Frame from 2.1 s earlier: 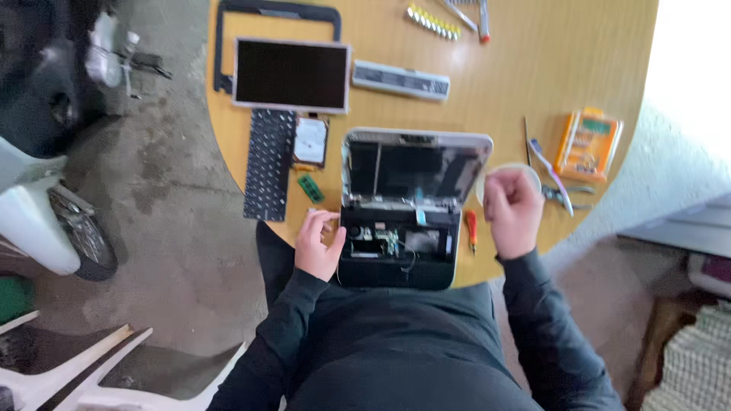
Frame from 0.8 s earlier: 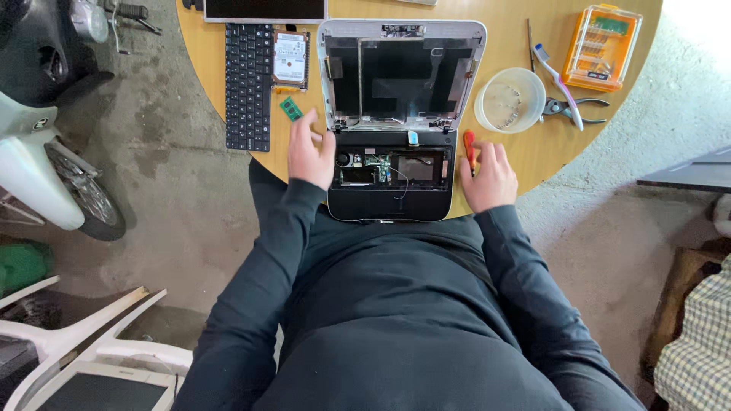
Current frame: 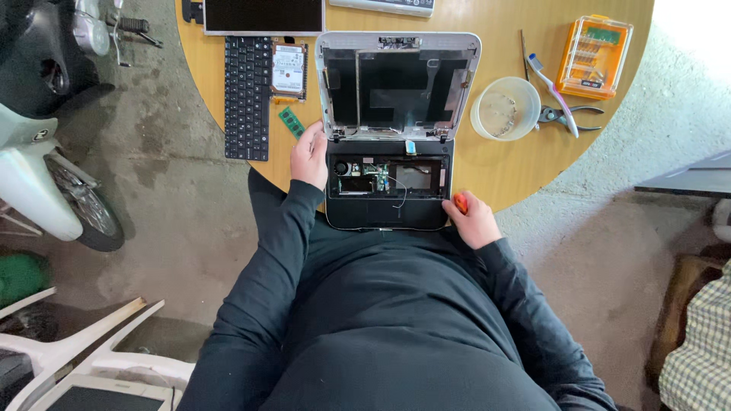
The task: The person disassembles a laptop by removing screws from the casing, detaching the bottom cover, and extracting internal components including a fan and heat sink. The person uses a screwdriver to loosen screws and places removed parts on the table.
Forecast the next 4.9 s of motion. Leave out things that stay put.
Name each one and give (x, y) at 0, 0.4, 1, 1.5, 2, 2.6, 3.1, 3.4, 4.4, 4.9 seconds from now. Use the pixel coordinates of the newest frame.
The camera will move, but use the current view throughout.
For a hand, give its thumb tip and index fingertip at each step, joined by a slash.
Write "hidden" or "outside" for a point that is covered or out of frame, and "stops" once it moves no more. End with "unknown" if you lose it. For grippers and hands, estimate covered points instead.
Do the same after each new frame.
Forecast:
red-orange screwdriver: (459, 204) (459, 205) (480, 181) (488, 147) (512, 143) (536, 125) (492, 147) (488, 150) (478, 155) (484, 155)
round translucent plastic tub of screws: (506, 110) (506, 110) (506, 110) (506, 110) (507, 107) (518, 75) stops
left hand: (321, 134)/(322, 121) (324, 131)/(323, 119) (386, 174)/(378, 148) (423, 218)/(436, 159) stops
right hand: (443, 203)/(454, 205) (443, 203)/(457, 214) (477, 168)/(468, 180) (471, 148)/(497, 143) (500, 149)/(506, 133) (514, 122)/(519, 117) (471, 148)/(492, 143) (469, 148)/(491, 147) (457, 152)/(477, 154) (463, 151)/(485, 154)

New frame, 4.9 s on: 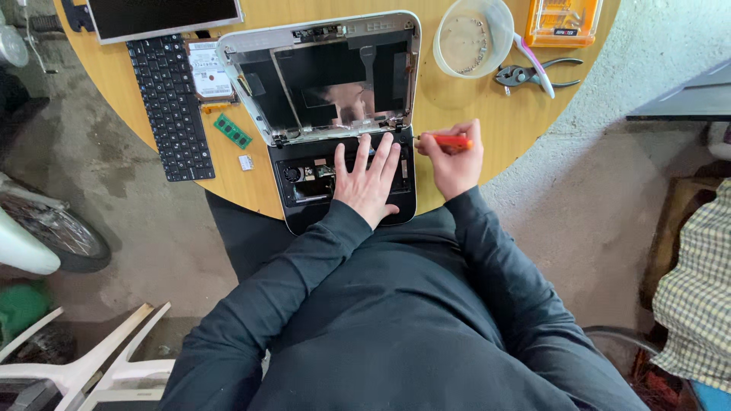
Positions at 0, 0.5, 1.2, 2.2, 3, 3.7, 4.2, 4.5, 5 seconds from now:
red-orange screwdriver: (444, 142) (452, 139) (449, 132) (442, 130) (429, 129) (441, 120) (450, 128) stops
left hand: (391, 210)/(396, 146) (392, 210)/(396, 144) (394, 212)/(394, 145) (398, 196)/(396, 144) (399, 190)/(394, 140) (402, 186)/(394, 134) (396, 192)/(394, 141) (394, 189)/(389, 142) (303, 184)/(288, 169)
right hand: (423, 134)/(448, 134) (434, 131)/(455, 131) (430, 123)/(452, 122) (418, 125)/(436, 124) (410, 126)/(430, 122) (426, 113)/(438, 114) (433, 122)/(447, 120) (435, 116)/(438, 113) (431, 120)/(459, 117)

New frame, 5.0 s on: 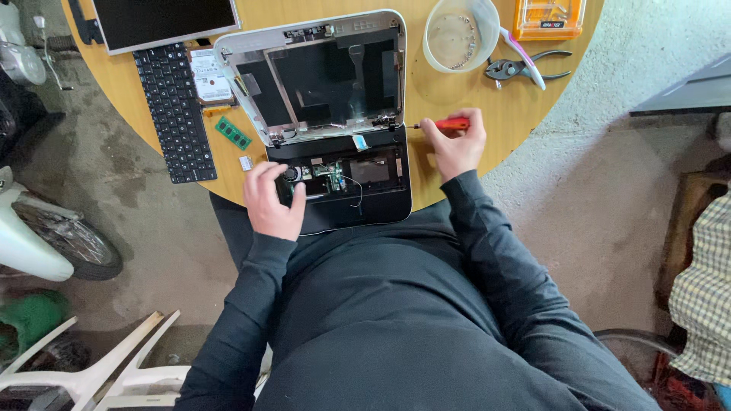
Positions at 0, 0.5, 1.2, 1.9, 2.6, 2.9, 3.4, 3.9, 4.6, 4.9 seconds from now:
red-orange screwdriver: (442, 124) (422, 129) (420, 141) (419, 154) (414, 177) (411, 180) (412, 182) (413, 183) (417, 199) (416, 205)
left hand: (302, 183)/(288, 167) (331, 172)/(322, 154) (417, 114)/(408, 118) (365, 161)/(361, 146) (273, 182)/(260, 165) (275, 184)/(258, 164) (283, 184)/(261, 165) stops
right hand: (426, 118)/(454, 114) (419, 130)/(418, 128) (418, 132)/(422, 131) (418, 155)/(418, 154) (416, 178)/(417, 179) (415, 182)/(418, 183) (410, 183)/(413, 187) (414, 183)/(416, 181) (416, 204)/(421, 202) (416, 209)/(421, 207)

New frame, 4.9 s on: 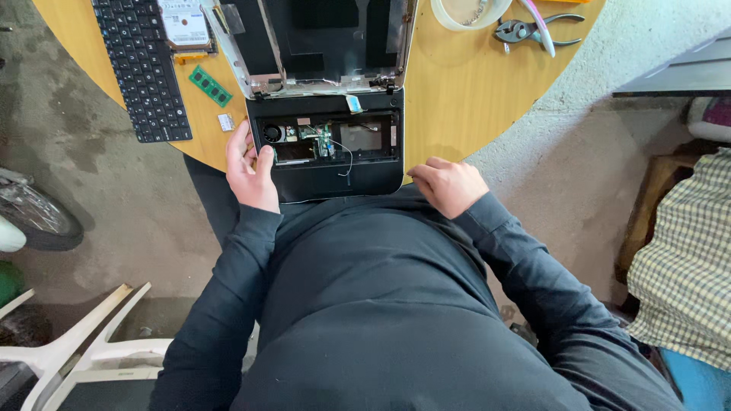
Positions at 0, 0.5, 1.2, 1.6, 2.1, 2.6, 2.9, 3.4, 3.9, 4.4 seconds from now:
open, partly disassembled laptop: (323, 89) (318, 77) (320, 74) (320, 75) (324, 75) (323, 71) (323, 72) (321, 67) (320, 66) (323, 81)
red-orange screwdriver: (413, 175) (413, 166) (412, 153) (412, 156) (419, 152) (441, 152) (439, 155) (436, 155) (428, 149) hidden
left hand: (270, 147)/(245, 125) (267, 138)/(238, 113) (271, 129)/(240, 100) (271, 129)/(241, 100) (371, 180)/(387, 134) (393, 153)/(399, 108) (402, 150)/(394, 106) (399, 148)/(399, 106) (397, 151)/(398, 107) (398, 151)/(391, 108)
right hand: (414, 180)/(418, 177) (413, 167)/(419, 168) (415, 158)/(417, 158) (411, 156)/(412, 157) (416, 153)/(420, 154) (433, 152)/(434, 149) (432, 147)/(427, 146) (425, 152)/(423, 148) (424, 148)/(426, 148) (433, 136)/(428, 141)

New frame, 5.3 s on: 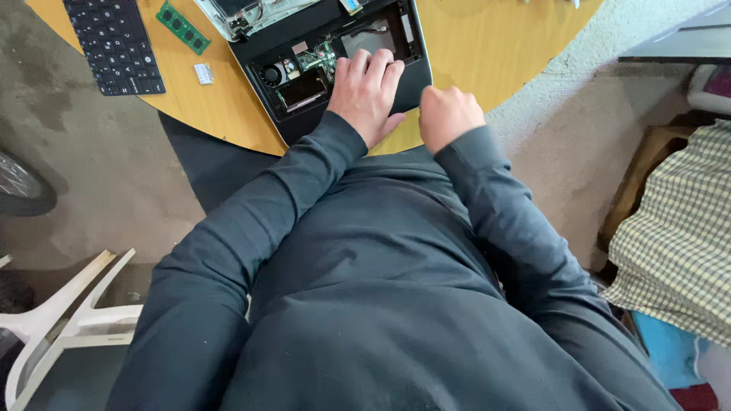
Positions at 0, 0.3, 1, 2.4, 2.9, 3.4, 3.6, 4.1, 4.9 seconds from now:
open, partly disassembled laptop: (320, 39) (318, 36) (318, 31) (295, 21) (253, 31) (240, 48) (240, 48) (244, 42) (244, 37)
red-orange screwdriver: hidden hidden hidden (456, 81) (435, 72) (417, 86) (419, 85) (418, 80) (400, 88)
left hand: (401, 115)/(393, 66) (400, 111)/(393, 66) (402, 112)/(394, 66) (228, 63)/(213, 38) (235, 123)/(218, 114) (292, 195)/(286, 178) (342, 163)/(337, 142) (355, 134)/(351, 19) (349, 131)/(359, 28)
right hand: (433, 110)/(433, 115) (426, 102)/(421, 108) (425, 114)/(430, 116) (453, 67)/(449, 63) (439, 37)/(433, 30) (410, 91)/(408, 72) (410, 88)/(406, 71) (419, 80)/(408, 78) (413, 87)/(414, 91)

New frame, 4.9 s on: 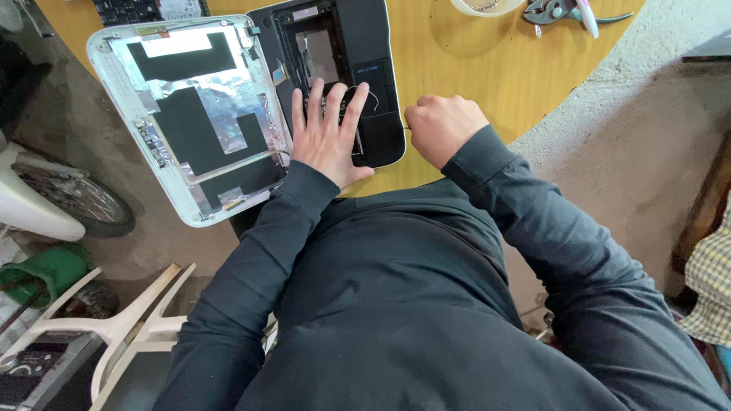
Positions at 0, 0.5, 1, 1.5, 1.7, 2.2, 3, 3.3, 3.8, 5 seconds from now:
open, partly disassembled laptop: (263, 103) (262, 105) (261, 104) (259, 107) (267, 101) (273, 86) (289, 89) (306, 81) (310, 88) (309, 93)
red-orange screwdriver: (410, 129) (413, 130) (417, 130) (418, 159) (434, 160) (453, 93) (447, 99) stops
left hand: (363, 171)/(364, 84) (363, 171)/(364, 84) (371, 170)/(393, 98) (391, 165)/(398, 135) (394, 171)/(401, 142) (366, 159)/(377, 119) (344, 171)/(355, 148) (315, 182)/(303, 159) (307, 194)/(252, 152) (313, 198)/(249, 158)
right hand: (423, 127)/(425, 131) (420, 125)/(421, 126) (418, 129)/(422, 129) (414, 160)/(416, 155) (422, 157)/(419, 145) (451, 98)/(448, 81) (372, 183)/(349, 137) (376, 183)/(358, 145) (365, 195)/(360, 153) (358, 208)/(356, 156)

